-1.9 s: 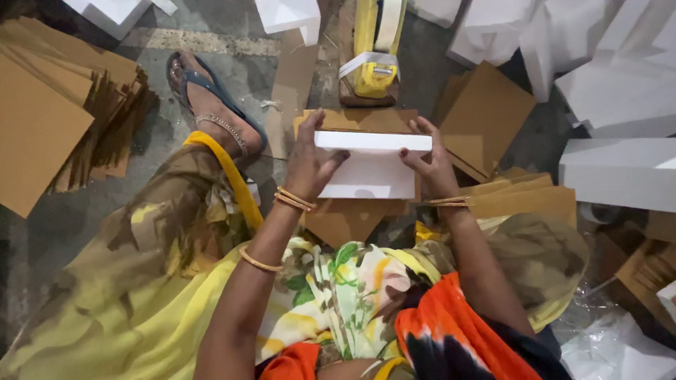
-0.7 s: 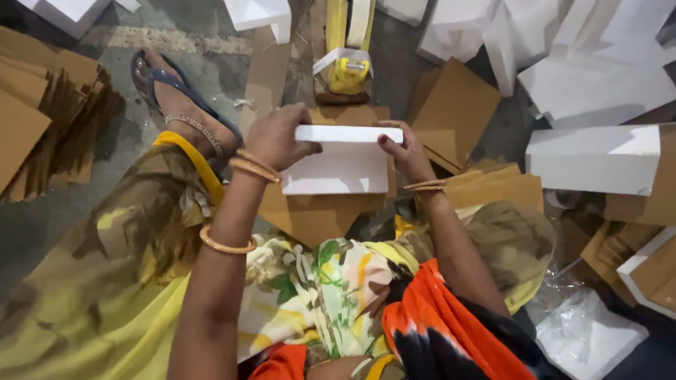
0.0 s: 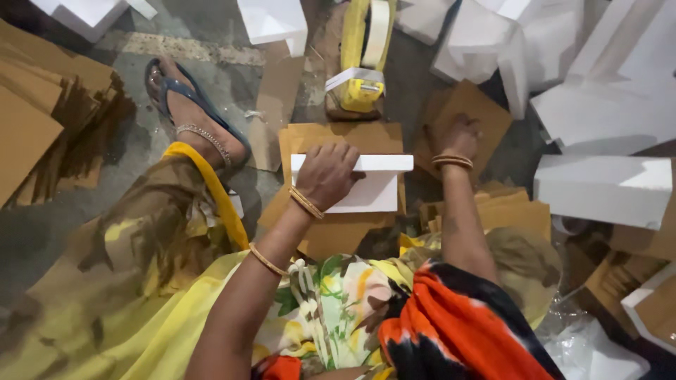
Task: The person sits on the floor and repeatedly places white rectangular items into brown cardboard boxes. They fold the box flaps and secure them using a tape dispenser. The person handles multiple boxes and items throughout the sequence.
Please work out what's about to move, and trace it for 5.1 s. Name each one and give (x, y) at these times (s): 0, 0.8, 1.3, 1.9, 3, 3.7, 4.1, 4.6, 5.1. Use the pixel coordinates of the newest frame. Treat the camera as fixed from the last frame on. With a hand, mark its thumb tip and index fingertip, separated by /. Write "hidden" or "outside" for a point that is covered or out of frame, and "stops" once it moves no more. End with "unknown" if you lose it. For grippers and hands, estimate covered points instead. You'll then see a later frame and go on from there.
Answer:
white L-shaped foam piece: (357, 175) (353, 176) (354, 173) (362, 158) (355, 158) (358, 154) (344, 151) (346, 149) (342, 138)
brown cardboard sheet: (468, 121) (464, 127) (470, 122) (350, 210) (349, 195) (357, 190) (339, 189) (341, 187) (346, 173)
left hand: (362, 174)/(352, 158) (362, 178)/(350, 159) (361, 173)/(353, 155) (360, 171)/(358, 147) (344, 162)/(349, 143) (341, 165)/(344, 149) (324, 187)/(274, 139) (316, 165)/(296, 146) (332, 142)/(334, 129)
right hand: (433, 124)/(462, 117) (466, 143)/(484, 150) (472, 132)/(492, 123) (372, 207)/(370, 201) (377, 174)/(382, 125) (384, 163)/(389, 144) (371, 164)/(382, 142) (369, 162)/(383, 141) (378, 150)/(380, 128)

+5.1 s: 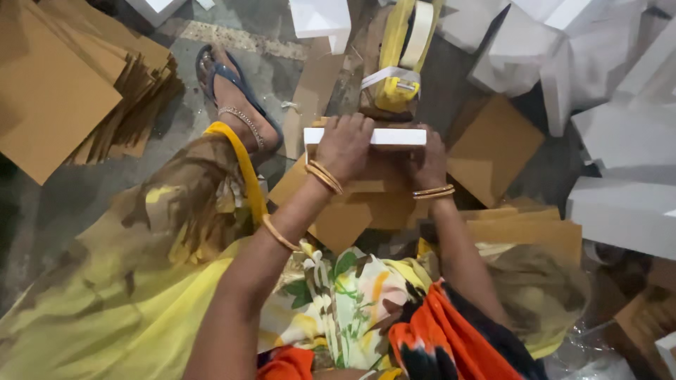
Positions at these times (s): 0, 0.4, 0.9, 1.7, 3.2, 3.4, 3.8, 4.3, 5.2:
white L-shaped foam piece: (373, 137) (373, 141) (372, 137) (374, 134) (387, 144) (387, 146) (397, 150) (401, 154) (426, 139)
brown cardboard sheet: (375, 169) (374, 172) (373, 169) (375, 169) (378, 181) (380, 181) (383, 183) (390, 187) (419, 171)
left hand: (364, 139)/(367, 127) (364, 142)/(366, 131) (365, 138)/(365, 131) (363, 141)/(365, 132) (375, 145)/(382, 134) (372, 148)/(382, 132) (350, 149)/(356, 128) (346, 160)/(355, 131) (391, 147)/(385, 129)
right hand: (406, 153)/(411, 132) (432, 100)/(425, 91) (412, 147)/(411, 146) (421, 146)/(426, 120) (412, 164)/(415, 147) (418, 170)/(418, 146) (431, 173)/(430, 154) (425, 81)/(420, 83) (382, 163)/(379, 163)

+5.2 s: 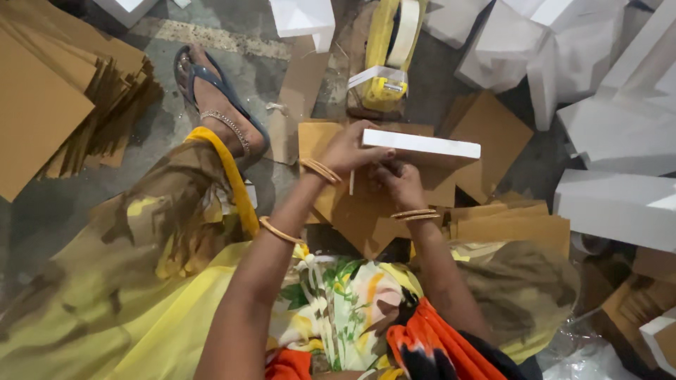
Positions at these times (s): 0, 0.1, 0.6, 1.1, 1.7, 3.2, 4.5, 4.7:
white L-shaped foam piece: (420, 145) (422, 148) (416, 154) (415, 160) (417, 175) (426, 139) (367, 149) (371, 141)
brown cardboard sheet: (414, 176) (417, 178) (404, 189) (404, 191) (406, 203) (417, 174) (369, 181) (371, 178)
left hand: (386, 154)/(379, 134) (389, 157)/(378, 136) (372, 164)/(375, 135) (366, 145)/(373, 145) (365, 183)/(369, 160) (403, 186)/(384, 138) (357, 151)/(360, 140) (359, 148)/(365, 131)
right hand: (377, 168)/(373, 168) (376, 172)/(371, 171) (399, 119)/(414, 89) (391, 132)/(404, 94) (382, 145)/(380, 133) (446, 171)/(466, 153) (419, 136)/(418, 135) (399, 167)/(397, 163)

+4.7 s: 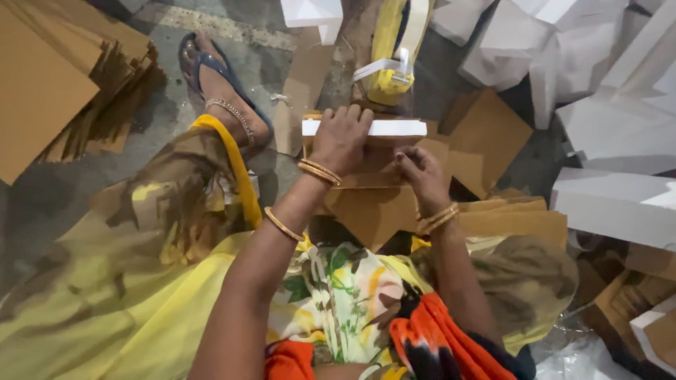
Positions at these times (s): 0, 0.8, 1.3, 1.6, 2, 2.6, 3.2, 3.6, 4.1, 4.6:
white L-shaped foam piece: (372, 129) (371, 133) (367, 135) (366, 137) (374, 155) (380, 141) (399, 150) (394, 150) (424, 138) (429, 139)
brown cardboard sheet: (372, 166) (371, 168) (366, 168) (368, 173) (371, 188) (374, 176) (389, 182) (385, 184) (416, 169) (420, 168)
left hand: (360, 136)/(366, 119) (358, 142)/(363, 125) (353, 142)/(361, 128) (354, 143)/(360, 132) (365, 156)/(373, 144) (366, 146)/(375, 131) (335, 155)/(347, 129) (337, 153)/(355, 129) (368, 148)/(377, 123) (372, 148)/(379, 122)
right hand: (400, 155)/(398, 151) (401, 154)/(412, 150) (406, 105)/(419, 75) (400, 117)/(420, 77) (407, 156)/(395, 133) (402, 161)/(409, 142) (463, 123)/(455, 113) (417, 82)/(414, 81) (378, 159)/(376, 156) (389, 171)/(395, 165)

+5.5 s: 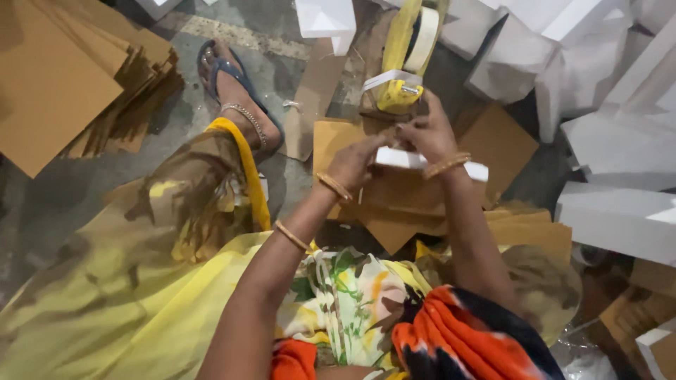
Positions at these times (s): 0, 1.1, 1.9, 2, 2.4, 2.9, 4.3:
white L-shaped foam piece: (425, 164) (424, 173) (531, 135) (450, 84) hidden hidden hidden
brown cardboard sheet: (412, 191) (409, 200) (512, 173) (404, 147) hidden hidden hidden
white L-shaped foam piece: (642, 82) (642, 82) (642, 82) (642, 82) (642, 82) (625, 81) (397, 196)
brown cardboard sheet: (391, 227) (391, 227) (391, 227) (391, 227) (391, 227) (412, 170) (437, 193)
left hand: (376, 173)/(387, 143) (382, 172)/(392, 155) (347, 169)/(334, 138) (343, 171)/(330, 139) (340, 168)/(320, 127) (384, 171)/(387, 145) (407, 206)/(409, 173)
right hand: (399, 127)/(416, 88) (393, 130)/(397, 113) (538, 168)/(574, 147) (491, 156)/(517, 116) (517, 36)/(567, 1) (620, 71)/(634, 56) (437, 209)/(436, 207)

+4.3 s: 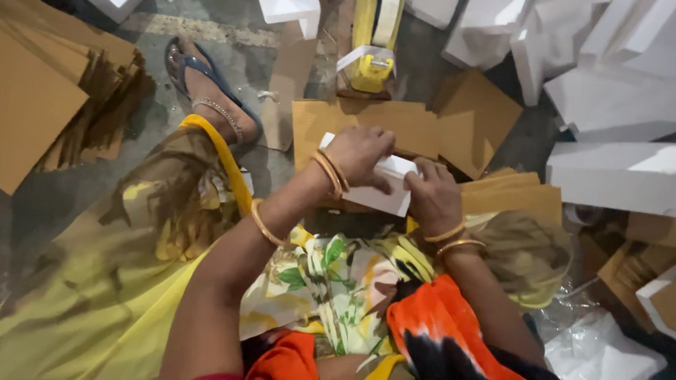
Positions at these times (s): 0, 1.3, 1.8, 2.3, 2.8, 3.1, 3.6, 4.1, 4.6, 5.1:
white L-shaped foam piece: (370, 177) (372, 147) (372, 144) (372, 146) (371, 151) (371, 148) (371, 147) (372, 145) (369, 144) (352, 154)
brown cardboard sheet: (477, 119) (477, 119) (477, 106) (471, 116) (468, 120) (469, 116) (465, 117) (472, 111) (469, 117) (400, 144)
left hand: (383, 187)/(382, 153) (375, 145)/(373, 127) (377, 147)/(370, 127) (377, 148)/(370, 129) (375, 150)/(369, 131) (375, 148)/(368, 130) (373, 147)/(367, 130) (374, 146)/(368, 129) (366, 143)/(365, 118) (362, 143)/(366, 122)
right hand: (413, 186)/(411, 184) (461, 125)/(490, 108) (430, 125)/(478, 118) (469, 138)/(500, 148) (450, 135)/(481, 130) (446, 140)/(470, 121) (433, 137)/(473, 118) (462, 116)/(469, 116) (458, 125)/(456, 103) (408, 182)/(402, 159)

